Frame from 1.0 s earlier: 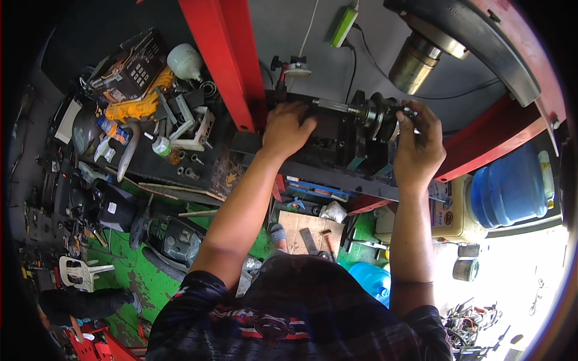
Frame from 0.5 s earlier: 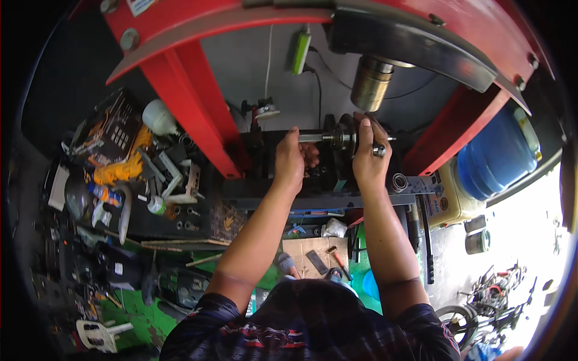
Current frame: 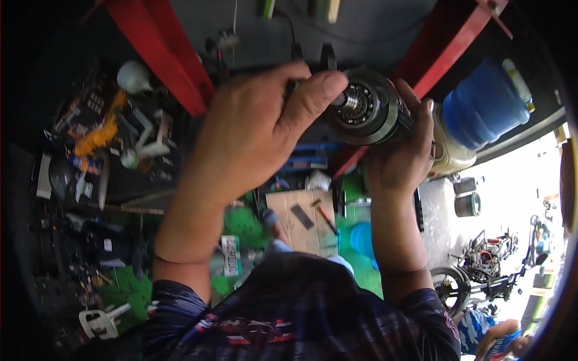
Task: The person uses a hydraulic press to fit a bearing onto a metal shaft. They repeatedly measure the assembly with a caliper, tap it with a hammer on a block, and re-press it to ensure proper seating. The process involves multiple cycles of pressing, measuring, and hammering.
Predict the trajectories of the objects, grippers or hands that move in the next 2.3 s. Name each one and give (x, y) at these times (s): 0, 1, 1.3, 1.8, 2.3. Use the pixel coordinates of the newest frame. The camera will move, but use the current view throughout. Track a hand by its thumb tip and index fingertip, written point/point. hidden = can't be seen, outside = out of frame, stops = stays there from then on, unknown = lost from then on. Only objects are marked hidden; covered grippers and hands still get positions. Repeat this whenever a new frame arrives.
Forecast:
metal crankshaft assembly with bearing: (363, 106) (308, 232) (306, 210) (306, 204) (308, 203)
left hand: (332, 81)/(303, 101) (304, 230)/(298, 237) (303, 207)/(298, 213) (303, 197)/(298, 202) (307, 197)/(301, 202)
right hand: (429, 106)/(393, 83) (322, 223)/(314, 225) (318, 211)/(316, 207) (324, 219)/(329, 217) (321, 208)/(321, 217)

